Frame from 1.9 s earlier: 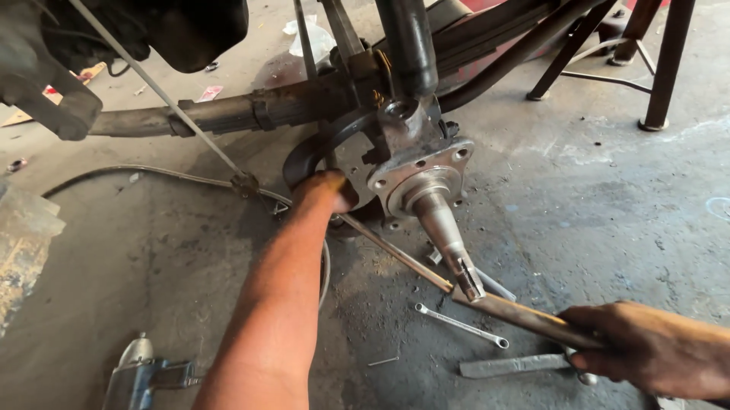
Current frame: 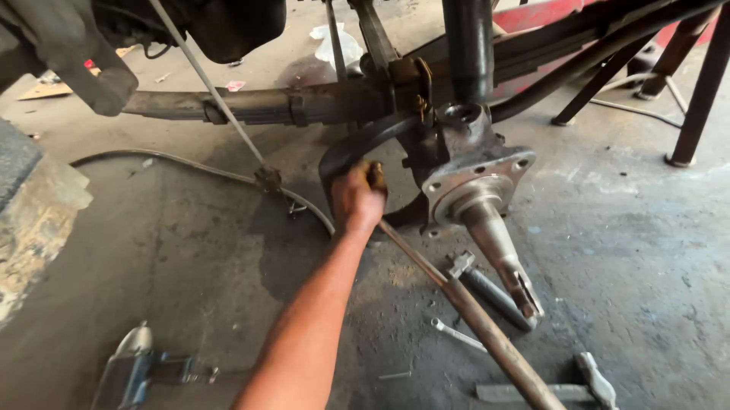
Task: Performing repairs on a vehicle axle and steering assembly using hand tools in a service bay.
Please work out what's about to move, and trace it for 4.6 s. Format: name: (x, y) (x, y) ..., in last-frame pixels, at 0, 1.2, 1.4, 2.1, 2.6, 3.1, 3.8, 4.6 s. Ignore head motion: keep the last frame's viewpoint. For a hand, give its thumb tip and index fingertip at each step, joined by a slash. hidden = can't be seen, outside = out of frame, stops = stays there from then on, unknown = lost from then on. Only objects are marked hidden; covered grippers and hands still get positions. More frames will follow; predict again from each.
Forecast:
long socket wrench with pipe extension: (456, 292) (444, 288) (478, 293) (455, 377) outside outside hidden hidden
thin metal cotter pin: (395, 375) (395, 375) (395, 375) (395, 375) (395, 375) (389, 344) (380, 296) (387, 237)
left hand: (378, 177)/(373, 169) (375, 162)/(377, 164) (391, 149)/(393, 150) (321, 297)/(316, 306) (364, 381)/(356, 374) (400, 377)/(403, 358) (373, 309)/(384, 306) (311, 282)/(302, 259)

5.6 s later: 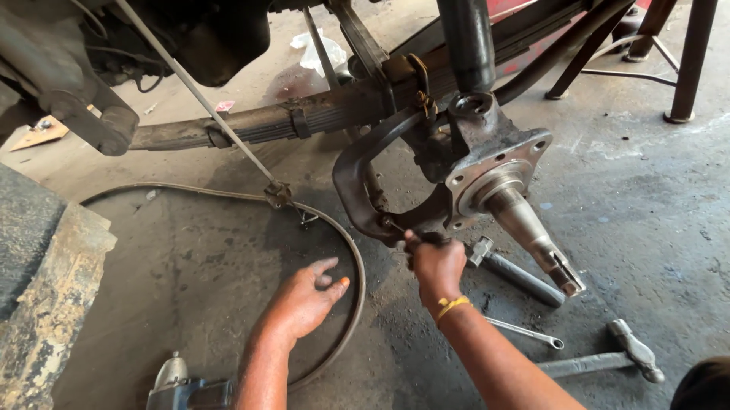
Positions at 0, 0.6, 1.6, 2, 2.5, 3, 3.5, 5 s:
thin metal cotter pin: (396, 227) (401, 231) (401, 225) (395, 229) (388, 276) (414, 273) (415, 265) (395, 235)
left hand: (344, 283)/(332, 258) (346, 281)/(332, 258) (353, 278)/(338, 256) (358, 277)/(344, 255) (373, 277)/(364, 276) (366, 312)/(349, 291) (386, 314)/(365, 298) (387, 236)/(368, 198)
right hand: (409, 230)/(409, 236) (415, 239)/(419, 240) (416, 235)/(419, 240) (409, 237)/(407, 240) (408, 282)/(411, 293) (425, 287)/(420, 294) (427, 280)/(423, 289) (404, 248)/(411, 250)

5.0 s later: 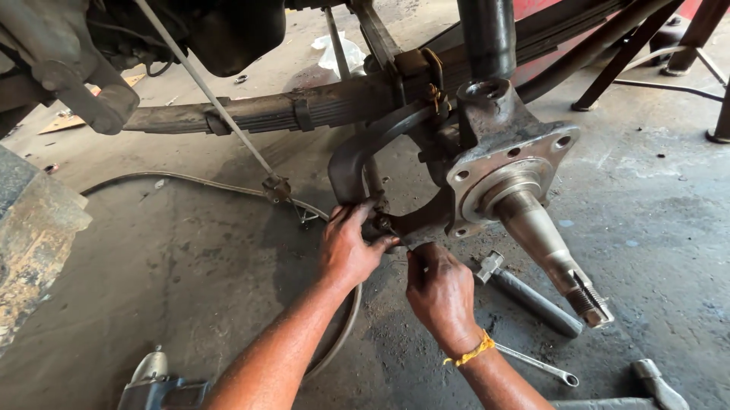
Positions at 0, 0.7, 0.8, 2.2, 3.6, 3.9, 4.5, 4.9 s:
ball-peen hammer: hidden hidden hidden (608, 388) (454, 290) (451, 294) (460, 302) (460, 286)
left hand: (393, 241)/(375, 198) (392, 239)/(374, 199) (393, 239)/(374, 199) (395, 243)/(404, 226) stops
right hand: (410, 254)/(418, 258) (409, 254)/(417, 257) (408, 254)/(416, 256) (595, 376)/(627, 384) (441, 300)/(429, 286) (436, 302)/(425, 287) (452, 298)/(433, 285) (451, 289)/(430, 284)

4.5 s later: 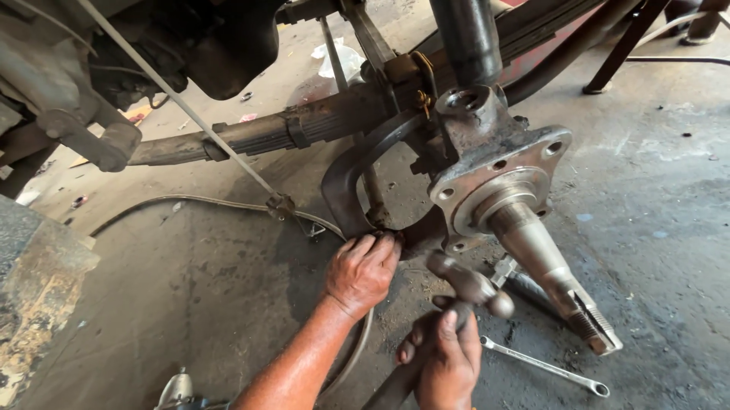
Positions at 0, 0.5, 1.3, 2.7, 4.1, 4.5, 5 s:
ball-peen hammer: (456, 315) (455, 299) (462, 306) (466, 321) (468, 393) stops
pliers with pink handles: hidden hidden hidden hidden hidden (594, 347) (389, 328)
left hand: (390, 254)/(398, 238) (390, 256)/(396, 238) (389, 257)/(395, 240) (402, 254)/(393, 236) (398, 250)/(395, 246) (361, 278)/(355, 276) outside/(377, 322)
right hand: (451, 310)/(433, 296) (448, 301)/(429, 295) (454, 296)/(433, 293) (463, 313)/(444, 313) outside (584, 363)/(561, 370) (386, 362)/(379, 329)

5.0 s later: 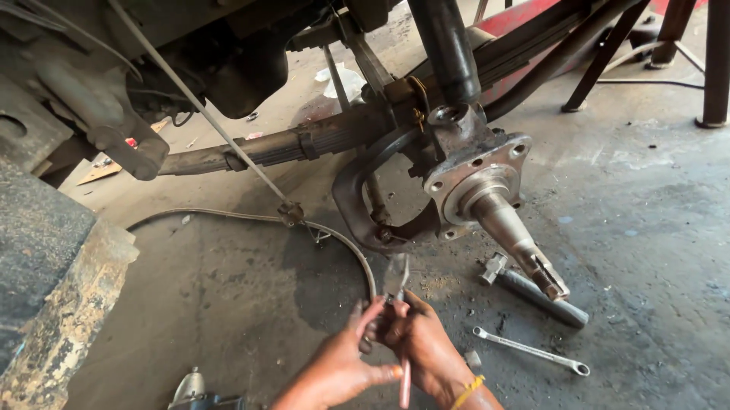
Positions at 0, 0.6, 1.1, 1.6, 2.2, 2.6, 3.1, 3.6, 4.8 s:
ball-peen hammer: (472, 362) (472, 362) (472, 362) (472, 362) (472, 362) (472, 362) (472, 362) (472, 362) (456, 349)
pliers with pink handles: (392, 298) (386, 281) (392, 270) (395, 261) (397, 255) (400, 252) (403, 251) (409, 250) (375, 237)
left hand: (400, 375)/(381, 297) (388, 355)/(337, 284) (397, 339)/(339, 258) (402, 334)/(350, 243) (388, 313)/(359, 253) (377, 303)/(362, 245) (372, 299)/(369, 246) (378, 290)/(375, 251) (334, 271)/(340, 234)
right hand: (390, 326)/(384, 300) (378, 314)/(373, 281) (389, 302)/(377, 275) (393, 294)/(378, 268) (388, 265)/(381, 261) (392, 253)/(387, 246) (395, 254)/(393, 251) (400, 246)/(393, 248) (440, 348)/(453, 328)

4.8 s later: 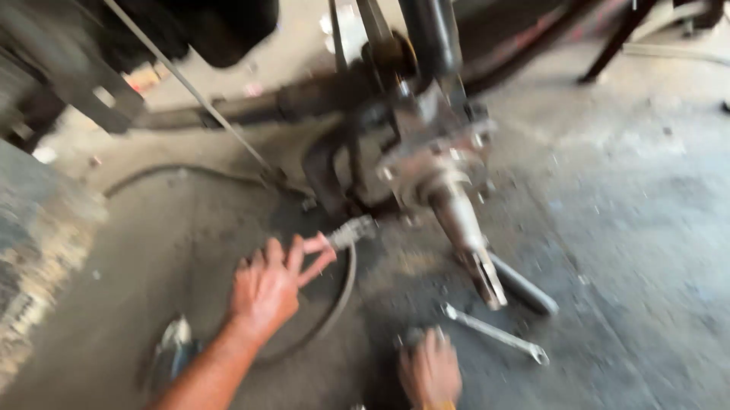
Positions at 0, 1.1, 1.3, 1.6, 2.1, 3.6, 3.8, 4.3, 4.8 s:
ball-peen hammer: (424, 353) (411, 294) (421, 296) (417, 299) (416, 298) (404, 298) (402, 300) (401, 289) (404, 282)
pliers with pink handles: (331, 243) (344, 256) (346, 256) (345, 258) (343, 256) stops
left hand: (286, 274)/(293, 238) (297, 287)/(311, 248) (297, 285)/(312, 249) (298, 286)/(313, 251) (298, 281)/(312, 250) stops
right hand: (404, 352)/(419, 334) (422, 291)/(408, 291) (428, 295)/(416, 288) (421, 292)/(413, 283) (419, 289)/(413, 284) (410, 295)/(406, 293) (404, 293)/(398, 295) (400, 280)/(392, 287) (401, 283)/(396, 289)

